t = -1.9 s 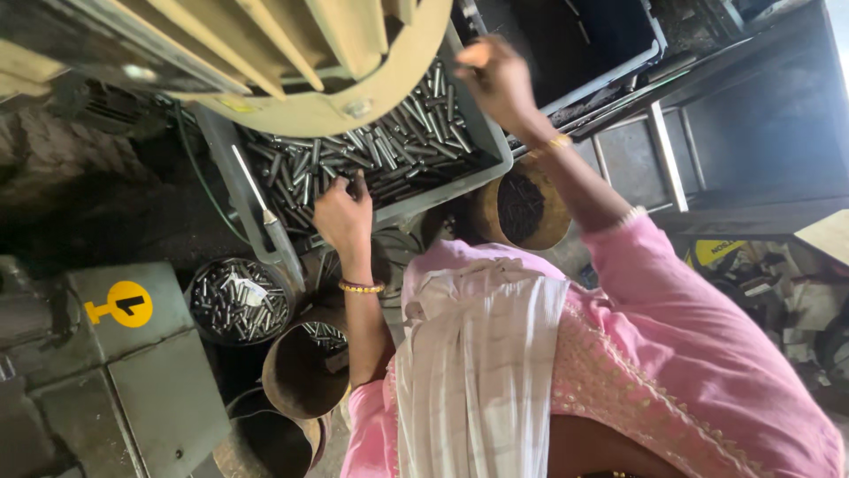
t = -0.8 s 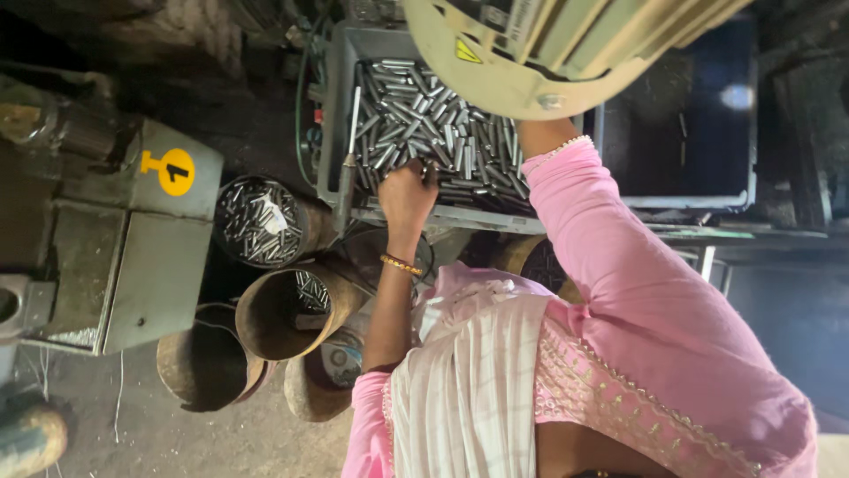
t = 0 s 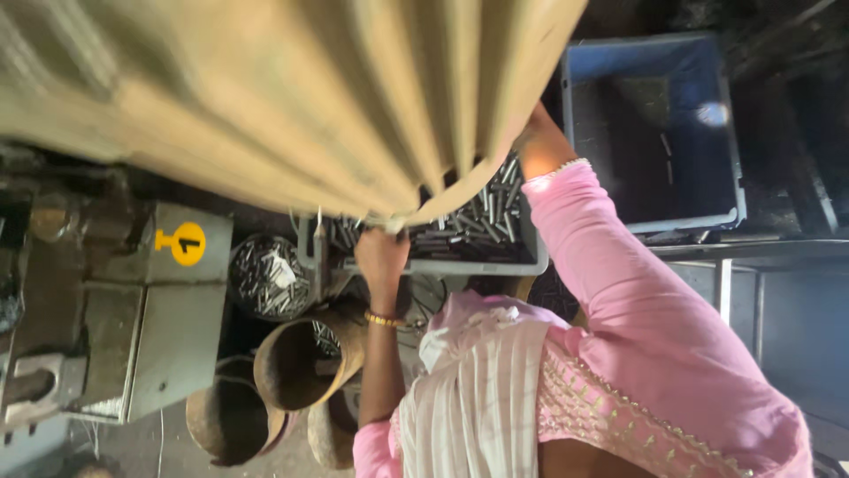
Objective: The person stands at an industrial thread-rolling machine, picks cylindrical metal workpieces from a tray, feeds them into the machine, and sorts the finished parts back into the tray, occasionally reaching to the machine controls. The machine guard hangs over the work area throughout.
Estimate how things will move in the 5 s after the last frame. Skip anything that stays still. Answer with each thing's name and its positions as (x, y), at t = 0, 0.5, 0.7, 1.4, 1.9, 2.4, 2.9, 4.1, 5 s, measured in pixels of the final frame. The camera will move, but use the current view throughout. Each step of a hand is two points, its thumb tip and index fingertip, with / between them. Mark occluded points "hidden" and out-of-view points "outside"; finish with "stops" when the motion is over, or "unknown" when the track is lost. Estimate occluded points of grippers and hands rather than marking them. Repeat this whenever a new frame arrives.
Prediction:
left hand: (403, 224)/(391, 230) (402, 239)/(382, 225) (402, 241)/(387, 226) outside outside (372, 187)/(374, 190) (152, 59)/(159, 45) (428, 216)/(423, 214) (409, 213)/(404, 214)
right hand: (437, 46)/(449, 7) (440, 19)/outside (432, 26)/outside (417, 54)/(421, 25) (411, 74)/(430, 28) (480, 185)/(480, 160) (517, 216)/(518, 203) (484, 158)/(473, 141) (456, 249)/(455, 240)

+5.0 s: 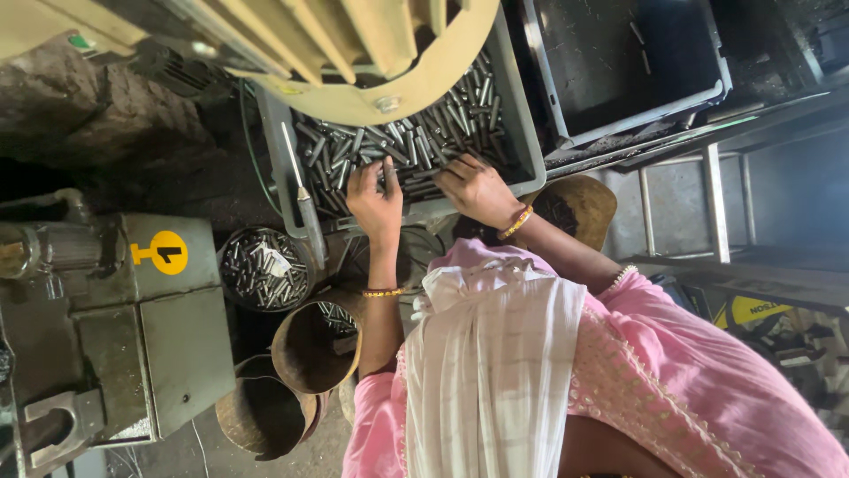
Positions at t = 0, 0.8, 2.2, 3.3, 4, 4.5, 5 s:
left hand: (387, 161)/(382, 163) (388, 157)/(382, 159) (379, 211)/(365, 205) (383, 168)/(376, 173) (392, 164)/(385, 165) (395, 159)/(383, 166) (404, 159)/(393, 169)
right hand: (444, 188)/(440, 179) (458, 89)/(459, 80) outside outside (603, 82)/(611, 70) (469, 112)/(463, 91) (474, 134)/(473, 116)

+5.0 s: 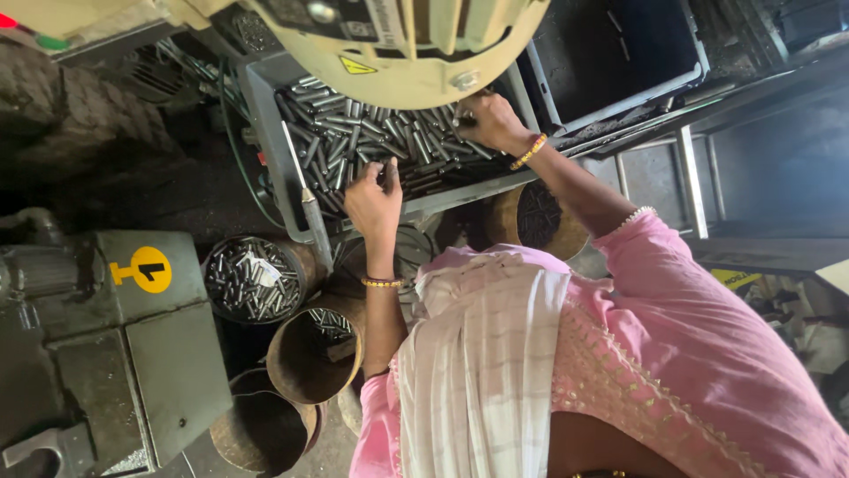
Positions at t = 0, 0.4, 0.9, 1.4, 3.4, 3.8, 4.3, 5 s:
right hand: (461, 131)/(459, 112) (441, 75)/(439, 48) (384, 5)/outside outside outside (413, 14)/outside (427, 161)/(422, 146) (434, 174)/(439, 163)

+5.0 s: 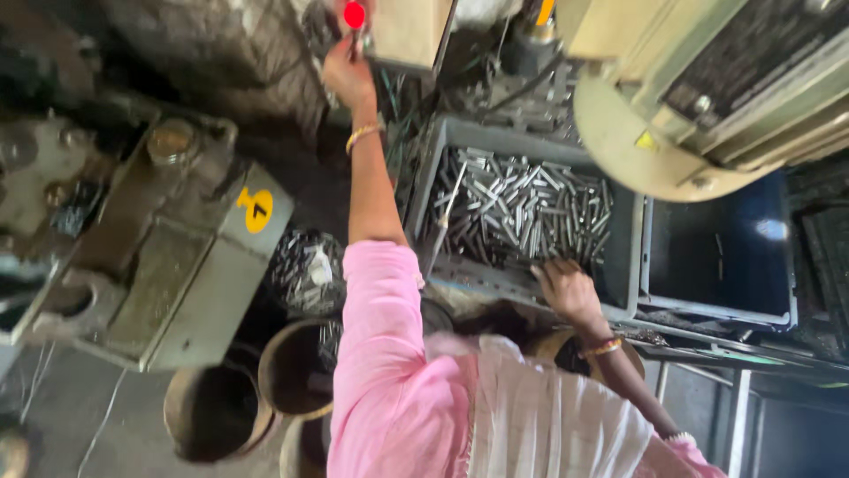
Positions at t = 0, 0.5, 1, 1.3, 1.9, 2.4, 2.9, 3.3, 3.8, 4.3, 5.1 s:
left hand: (354, 22)/(344, 2) (443, 137)/(435, 120) (511, 246)/(503, 235) (511, 249)/(502, 240) (506, 245)/(497, 238) (492, 241)/(481, 232) (473, 238)/(461, 233) (537, 227)/(524, 222) (675, 33)/(619, 24) (596, 134)/(573, 139) (467, 249)/(458, 249)
right hand: (536, 273)/(544, 267) (531, 276)/(547, 278) (528, 276)/(547, 271) (527, 278)/(545, 270) (524, 277)/(540, 275) (516, 283)/(531, 287) (518, 297)/(525, 292) (571, 185)/(576, 177) (561, 100)/(561, 101) (577, 93)/(576, 91) (577, 94)/(580, 87)

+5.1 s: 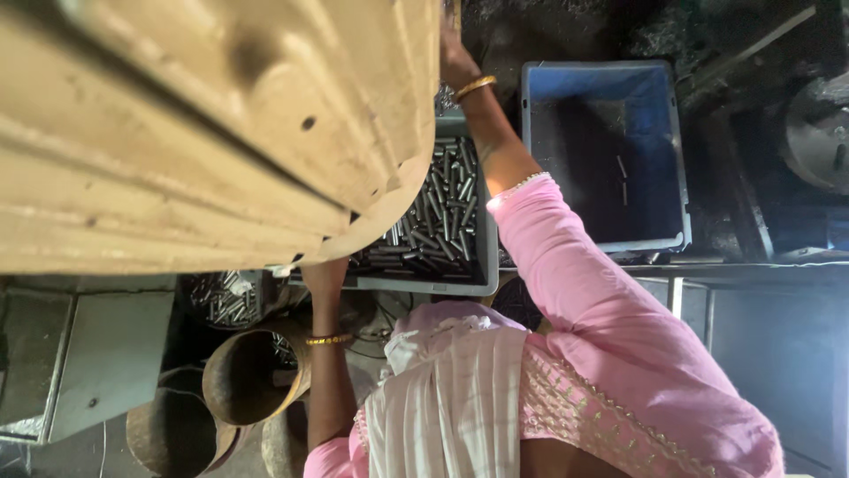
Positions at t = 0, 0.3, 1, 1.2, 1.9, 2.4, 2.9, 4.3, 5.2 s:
screwdriver-like tool with dark handle: (262, 249) (262, 249) (262, 249) (262, 249) (262, 249) (327, 188) (319, 178) (265, 257) (265, 257)
left hand: (348, 236)/(341, 238) (351, 230)/(343, 229) (354, 219)/(346, 218) (352, 226)/(346, 229) (302, 283)/(227, 259) (350, 205)/(328, 207) (344, 202)/(323, 199) (376, 236)/(367, 229) (362, 232)/(352, 234)
right hand: (414, 35)/(414, 26) (415, 53)/(415, 42) (365, 68)/(365, 48) (380, 70)/(382, 49) (612, 264)/(624, 261) (546, 259)/(549, 255) (484, 220)/(491, 213) (427, 139)/(427, 126) unknown

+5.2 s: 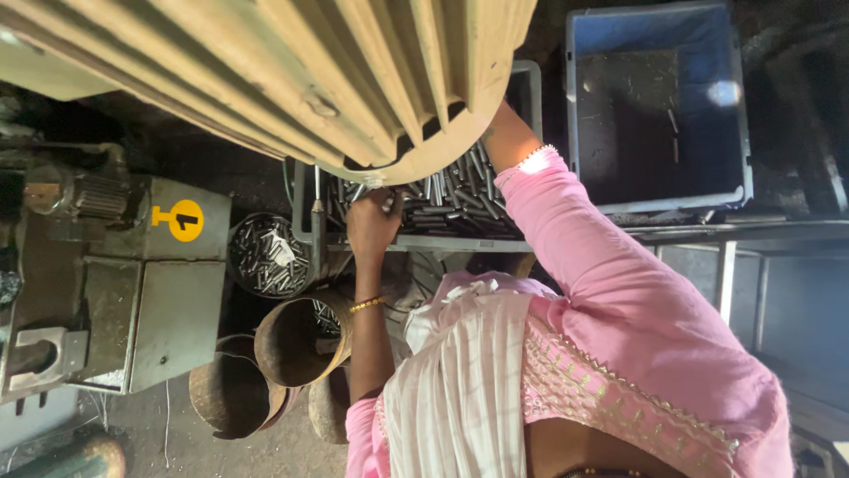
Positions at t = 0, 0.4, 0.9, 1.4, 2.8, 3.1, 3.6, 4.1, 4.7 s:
left hand: (402, 194)/(392, 196) (401, 190)/(391, 194) (399, 191)/(385, 198) (396, 193)/(384, 197) (397, 193)/(383, 197) (393, 196)/(379, 196) (391, 199)/(379, 195) (427, 173)/(420, 167) outside

